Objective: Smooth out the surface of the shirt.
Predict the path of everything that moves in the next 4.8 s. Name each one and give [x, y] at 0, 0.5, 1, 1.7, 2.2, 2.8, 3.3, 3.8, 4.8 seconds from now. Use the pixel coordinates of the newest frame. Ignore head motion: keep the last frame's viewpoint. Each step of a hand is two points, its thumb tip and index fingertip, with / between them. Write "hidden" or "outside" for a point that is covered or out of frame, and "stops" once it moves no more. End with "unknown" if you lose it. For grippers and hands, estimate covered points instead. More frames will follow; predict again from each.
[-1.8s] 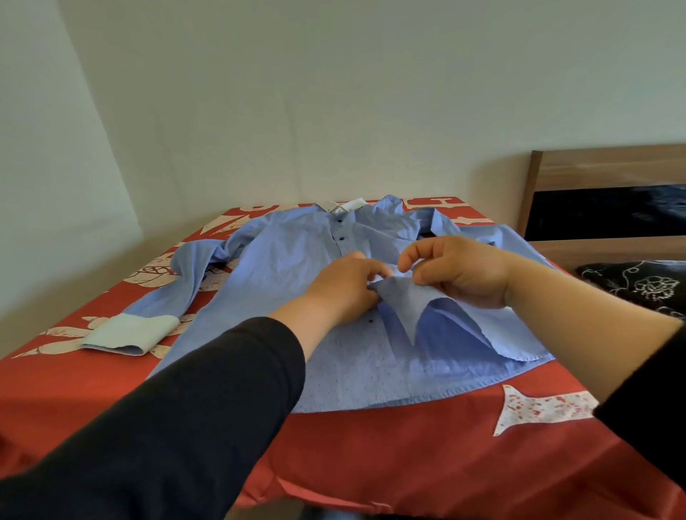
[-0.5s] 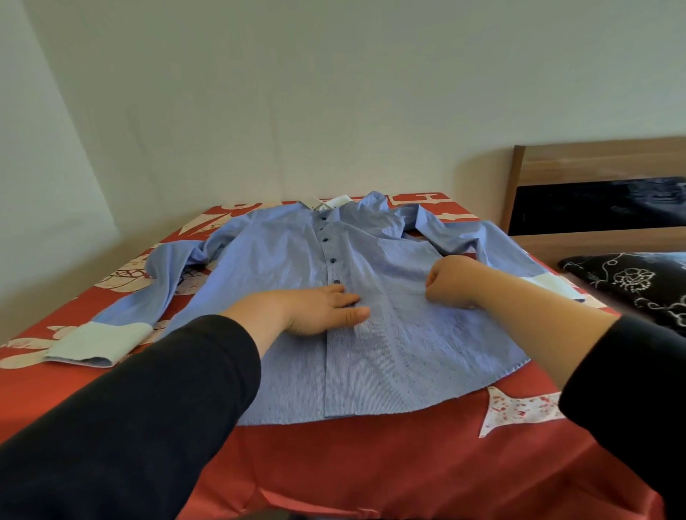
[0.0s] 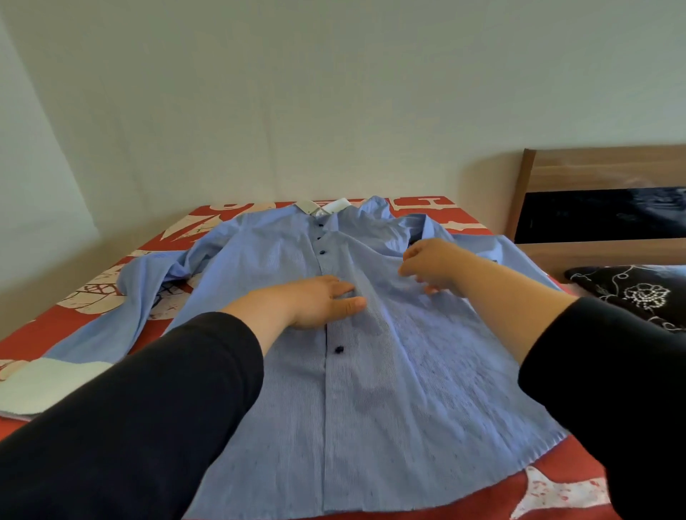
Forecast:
light blue button-up shirt: [334, 294] [335, 285] [335, 272] [335, 273] [334, 275] [334, 277] [333, 275] [336, 284] [339, 299]
left hand: [365, 301]/[355, 284] [351, 271]/[340, 256] [351, 265]/[340, 246] [357, 269]/[345, 250] [358, 250]/[344, 232] [355, 246]/[340, 234] [356, 255]/[342, 240] [368, 279]/[356, 250] [391, 313]/[375, 286]
right hand: [400, 273]/[400, 268] [392, 229]/[392, 228] [413, 218]/[420, 219] [418, 240]/[429, 239] [401, 220]/[404, 209] [416, 213]/[417, 210] [389, 228]/[394, 237] [408, 264]/[399, 240] [481, 279]/[481, 289]

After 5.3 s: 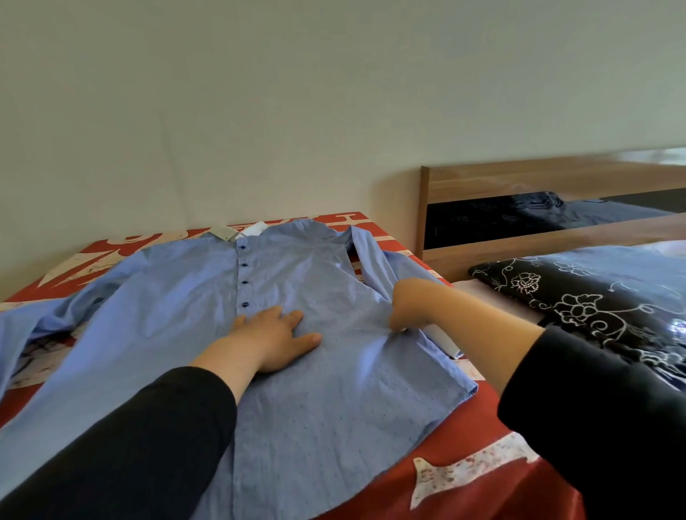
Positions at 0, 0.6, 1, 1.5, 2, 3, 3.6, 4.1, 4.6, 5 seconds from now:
left hand: [317, 334]/[299, 308] [369, 357]/[351, 311] [376, 365]/[362, 320] [377, 361]/[362, 318] [377, 359]/[362, 320] [375, 356]/[363, 318] [372, 347]/[363, 315] [371, 347]/[365, 315] [368, 345]/[362, 316] [376, 318]/[361, 284]
right hand: [399, 321]/[407, 321] [432, 341]/[434, 330] [445, 293]/[448, 287] [471, 268]/[473, 262] [486, 267]/[479, 264] [453, 294]/[449, 289] [449, 289]/[451, 295] [461, 282]/[463, 283] [366, 290]/[375, 290] [384, 267]/[385, 266]

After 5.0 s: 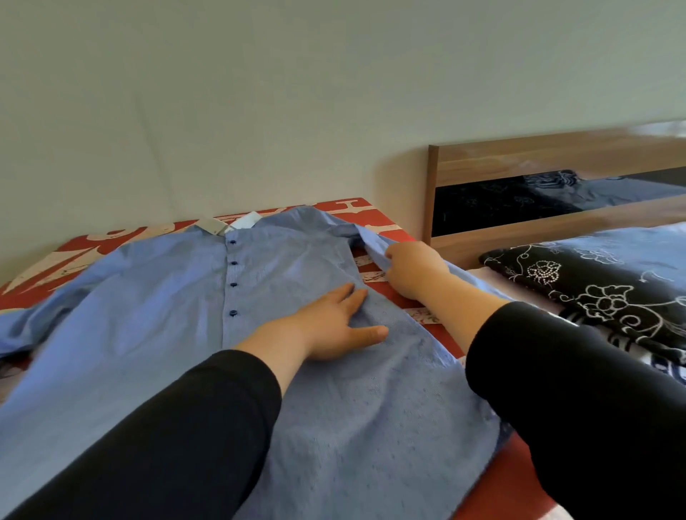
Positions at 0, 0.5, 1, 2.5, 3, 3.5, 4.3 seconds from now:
light blue button-up shirt: [240, 338] [241, 336] [239, 339] [208, 329] [206, 330] [210, 322] [198, 332]
left hand: [386, 330]/[366, 286] [387, 302]/[373, 276] [358, 300]/[350, 313] outside outside outside outside
right hand: [393, 265]/[393, 263] [363, 270]/[366, 279] [320, 258]/[333, 261] outside/[19, 371] outside outside outside/[17, 393]

